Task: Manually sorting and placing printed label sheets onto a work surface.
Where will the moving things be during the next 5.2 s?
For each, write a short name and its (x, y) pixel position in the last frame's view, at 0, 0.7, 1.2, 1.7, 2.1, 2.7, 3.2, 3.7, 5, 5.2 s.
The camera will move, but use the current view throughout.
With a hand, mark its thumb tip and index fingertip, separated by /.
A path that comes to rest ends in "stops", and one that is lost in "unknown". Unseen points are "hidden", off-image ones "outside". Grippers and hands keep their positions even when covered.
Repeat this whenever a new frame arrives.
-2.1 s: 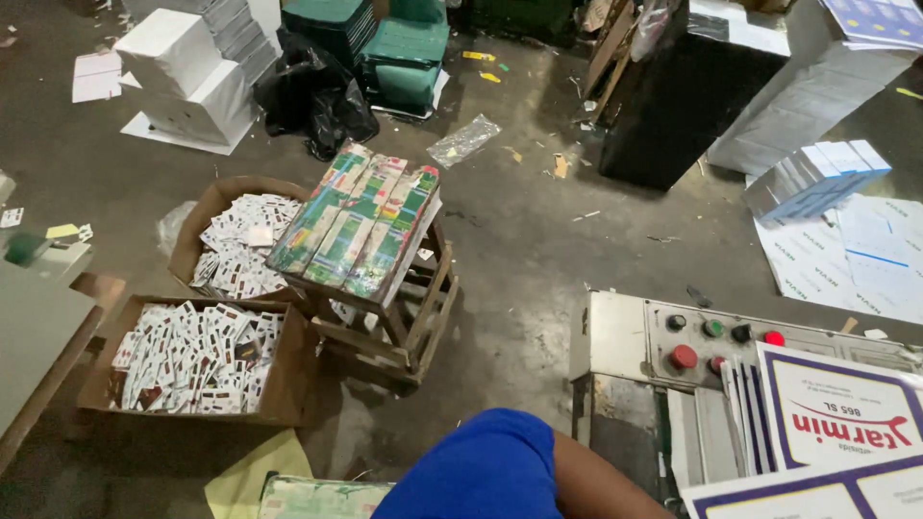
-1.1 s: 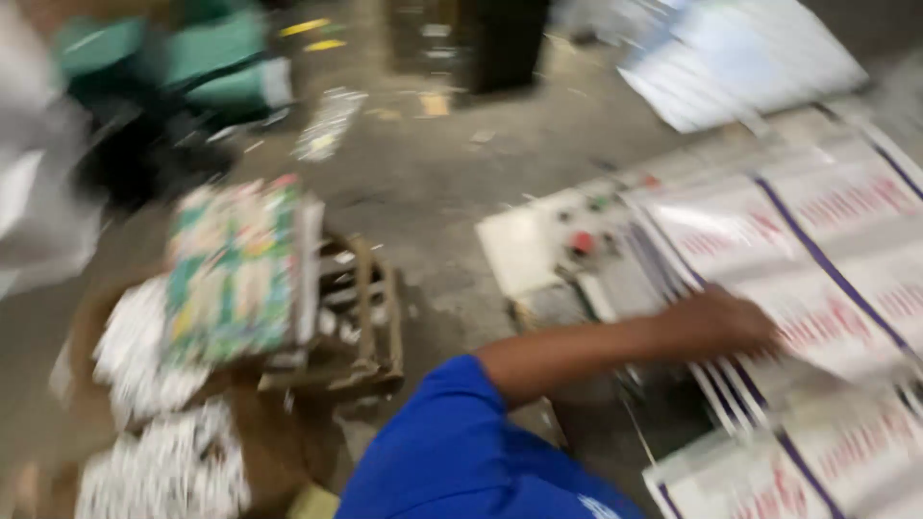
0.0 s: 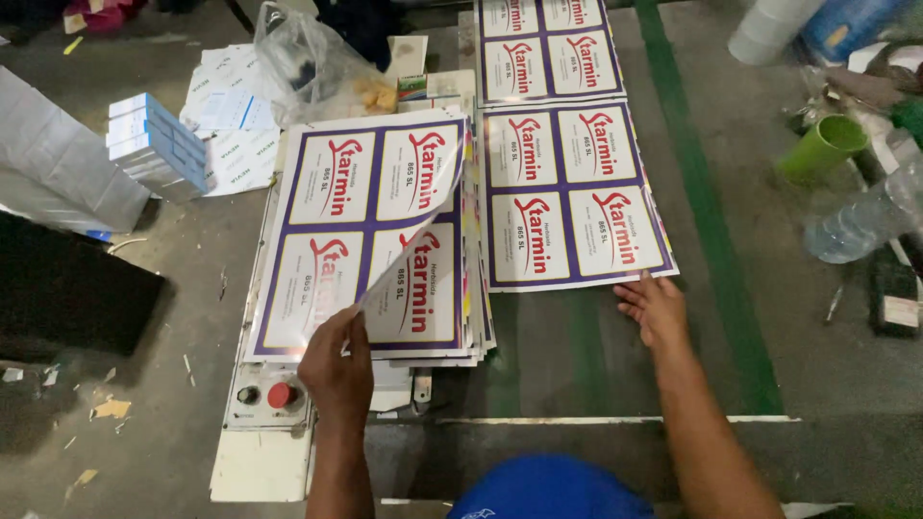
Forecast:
Starmin label sheet: (570, 192) (542, 74) (542, 74) (542, 74) (542, 74) (542, 74) hidden hidden hidden hidden
Starmin label sheet: (368, 231) (396, 286) (570, 272) (553, 248) (556, 155) (556, 155) (556, 155) (556, 155) hidden hidden
Starmin label sheet: hidden (320, 233) (320, 233) (355, 226) (381, 236) (499, 263) (586, 296) (570, 262) (559, 152) (559, 152)
Starmin label sheet: hidden hidden hidden hidden hidden (363, 221) (363, 221) (370, 219) (573, 286) (588, 304)
left hand: (360, 318)/(354, 308) (532, 376)/(528, 345) (423, 349)/(417, 327) (392, 329)/(389, 321) (447, 346)/(444, 336) (488, 352)/(484, 334) (421, 338)/(418, 317) (401, 307)/(396, 304) (429, 340)/(419, 305) (421, 333)/(418, 314)
right hand: (645, 274)/(638, 272) (581, 348)/(571, 341) (668, 373)/(663, 367) (638, 333)/(634, 330) (611, 348)/(606, 336) (610, 367)/(601, 363) (691, 405)/(686, 397) (654, 366)/(649, 362) (673, 395)/(668, 388) (693, 414)/(688, 404)

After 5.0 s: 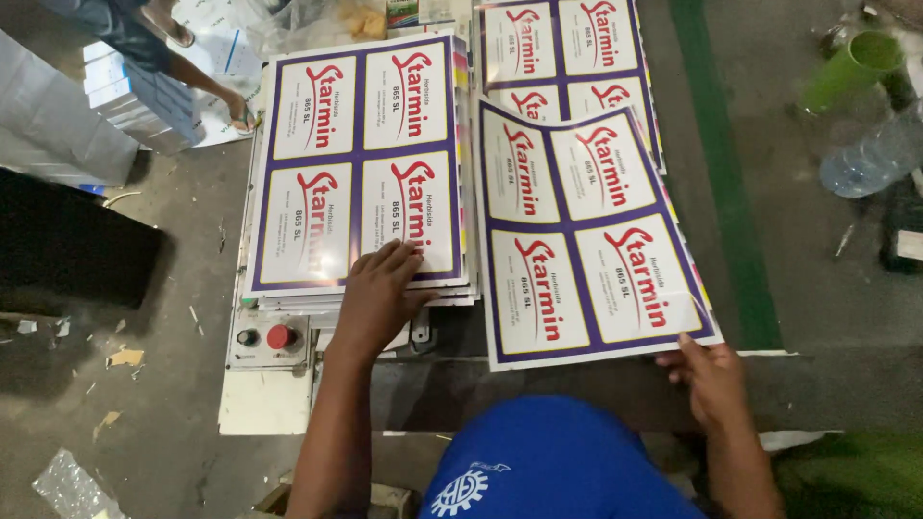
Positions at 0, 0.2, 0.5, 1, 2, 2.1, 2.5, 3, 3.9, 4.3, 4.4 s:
Starmin label sheet: (580, 231) (596, 249) (589, 251) (574, 203) (548, 93) stops
Starmin label sheet: (359, 161) (359, 161) (357, 165) (384, 191) (570, 237) (584, 244) (598, 257) (575, 232) outside stops
Starmin label sheet: hidden hidden hidden hidden (357, 169) (357, 169) (358, 165) (351, 166) (455, 230) (494, 228) (500, 228)
left hand: (430, 292)/(418, 257) (422, 286)/(417, 266) (403, 263)/(399, 260) (444, 304)/(440, 298) (437, 301)/(426, 264) (430, 298)/(421, 268) (407, 266)/(404, 261) (376, 253)/(372, 247) (563, 354)/(556, 337) (435, 289)/(424, 260) (425, 291)/(414, 259)
right hand: (683, 338)/(677, 332) (702, 356)/(698, 347) (690, 361)/(685, 352) (665, 321)/(660, 314) (673, 346)/(666, 342) (686, 354)/(680, 350) (699, 368)/(693, 362) (660, 340)/(654, 339) (582, 324)/(569, 319) unknown

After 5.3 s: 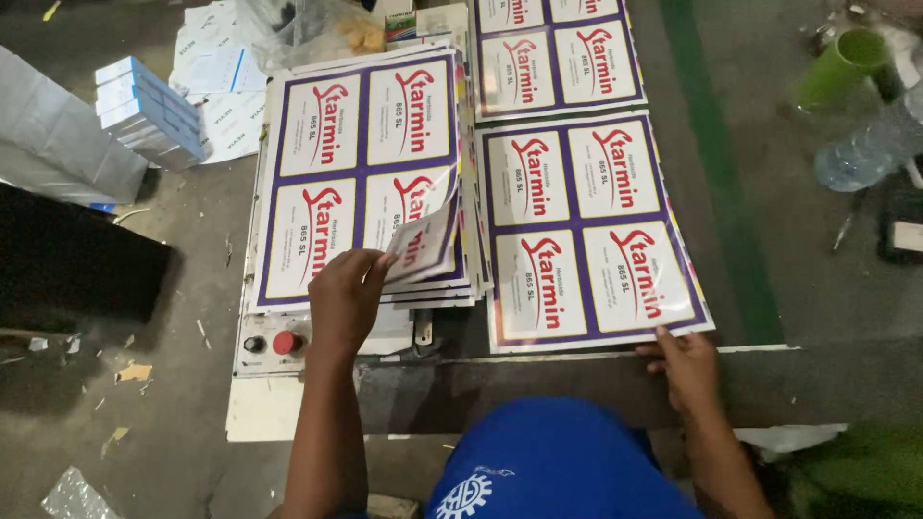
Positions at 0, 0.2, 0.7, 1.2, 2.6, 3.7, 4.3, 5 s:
Starmin label sheet: (580, 228) (580, 204) (581, 159) (581, 159) (581, 159) hidden hidden hidden
Starmin label sheet: (363, 179) (366, 181) (424, 221) (543, 214) (550, 83) stops
Starmin label sheet: hidden hidden hidden (382, 224) (379, 221) (615, 259) (609, 245) (570, 175)
Starmin label sheet: hidden hidden (291, 157) (291, 157) (291, 157) (291, 157) (370, 184) (360, 158)
left hand: (389, 259)/(382, 261) (366, 257)/(362, 253) (522, 321)/(520, 303) (487, 307)/(471, 284) (442, 310)/(441, 293) (426, 286)/(420, 262) (420, 284)/(418, 279) (418, 290)/(413, 282)
right hand: (660, 331)/(659, 327) (655, 308)/(650, 305) (590, 324)/(579, 309) (636, 319)/(631, 313) (652, 329)/(645, 319) (705, 361)/(700, 354) (695, 365)/(692, 355) (642, 284)/(639, 279)

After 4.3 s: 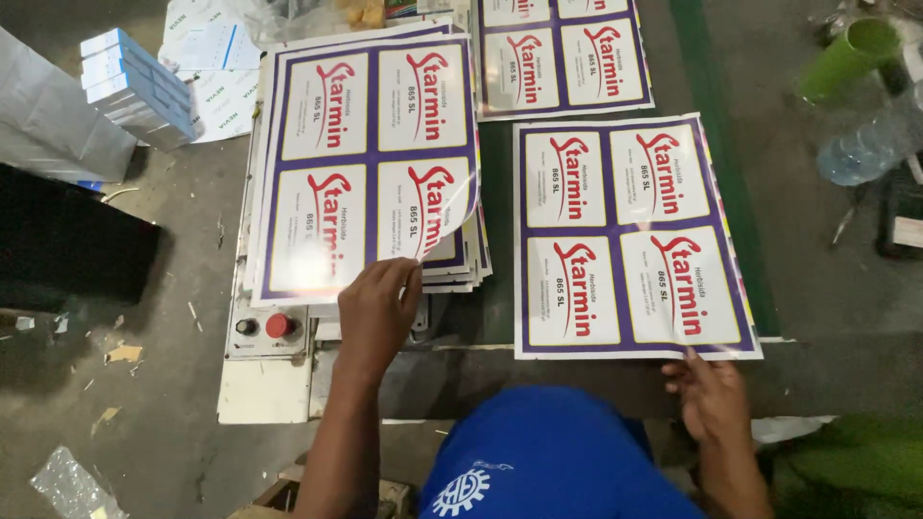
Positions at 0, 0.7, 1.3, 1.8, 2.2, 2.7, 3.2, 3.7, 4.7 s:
Starmin label sheet: (617, 234) (577, 159) outside outside outside outside outside outside hidden
Starmin label sheet: (369, 166) (359, 137) (450, 111) (516, 148) (566, 218) (563, 180) outside stops
Starmin label sheet: hidden hidden (304, 129) (304, 129) (304, 129) (312, 137) (324, 130) (439, 181) (585, 201)
Starmin label sheet: hidden hidden hidden hidden hidden hidden hidden (311, 152) (354, 133)
left hand: (416, 271)/(414, 265) (413, 277)/(409, 268) (490, 298)/(488, 284) (515, 297)/(516, 277) (436, 280)/(418, 249) (414, 271)/(415, 259) (401, 243)/(397, 240) (534, 316)/(534, 295) (400, 243)/(396, 238)
right hand: (690, 354)/(687, 343) (639, 272)/(636, 267) (550, 297)/(537, 284) (614, 288)/(608, 281) (653, 318)/(647, 314) (636, 279)/(635, 272) (618, 288)/(613, 276) (565, 295)/(553, 288) (656, 325)/(650, 319)

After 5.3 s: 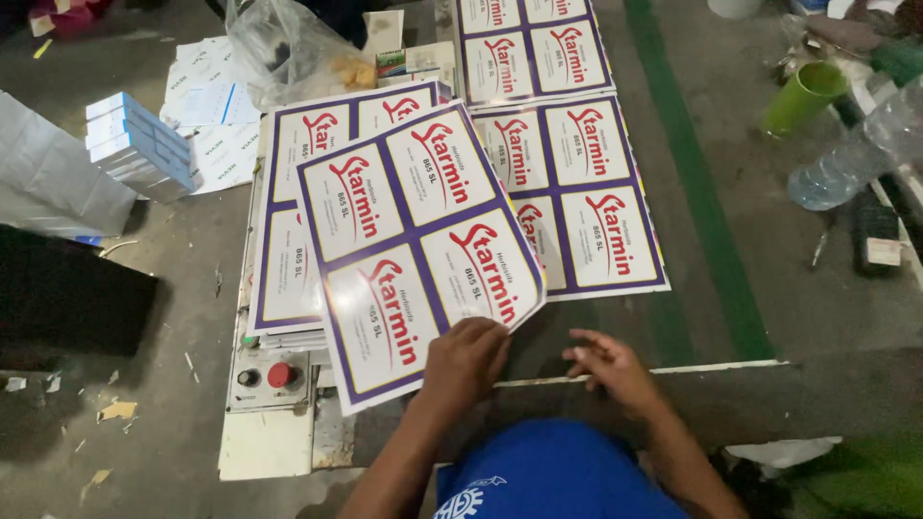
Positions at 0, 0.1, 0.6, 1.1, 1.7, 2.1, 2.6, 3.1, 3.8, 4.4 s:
Starmin label sheet: (414, 245) (435, 246) (521, 251) (586, 268) (570, 245) (551, 186) stops
Starmin label sheet: (291, 199) (291, 199) (291, 199) (360, 198) (377, 209) (386, 226) (455, 256) (563, 263) (574, 257) (531, 85)
Starmin label sheet: hidden hidden hidden hidden hidden (297, 204) (297, 204) (297, 204) (356, 191) (419, 236)
left hand: (503, 342)/(502, 333) (530, 349)/(527, 337) (447, 318)/(441, 302) (411, 308)/(406, 291) (430, 306)/(425, 301) (450, 327)/(447, 319) (538, 353)/(530, 331) (421, 319)/(414, 287) (402, 290)/(398, 286) (499, 344)/(494, 337)
right hand: (583, 351)/(574, 333) (563, 356)/(550, 337) (619, 341)/(613, 337) (680, 373)/(677, 364) (647, 349)/(642, 342) (624, 339)/(617, 329) (578, 341)/(572, 334) (672, 362)/(666, 356) (660, 370)/(657, 364) (624, 351)/(616, 338)

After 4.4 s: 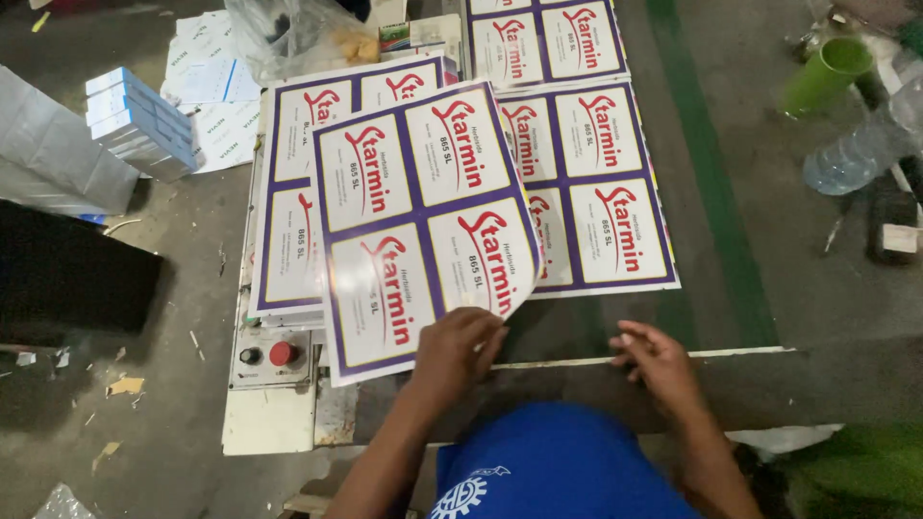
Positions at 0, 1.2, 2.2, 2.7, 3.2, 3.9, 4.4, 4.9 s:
Starmin label sheet: (421, 222) (593, 257) (544, 36) stops
Starmin label sheet: (303, 185) (358, 176) (410, 225) (476, 244) (581, 246) (578, 242) (562, 170) (562, 170)
Starmin label sheet: hidden hidden (307, 178) (307, 178) (307, 178) (371, 177) (397, 208) (461, 248)
left hand: (501, 332)/(497, 325) (413, 286)/(408, 273) (491, 327)/(487, 320) (530, 337)/(524, 314) (423, 301)/(412, 262) (426, 278)/(422, 276) (465, 313)/(461, 307) (548, 350)/(545, 326)
right hand: (627, 340)/(619, 326) (696, 364)/(692, 356) (624, 340)/(617, 326) (603, 334)/(596, 329) (684, 353)/(680, 345) (668, 361)/(663, 354) (639, 330)/(632, 319) (598, 338)/(589, 333)

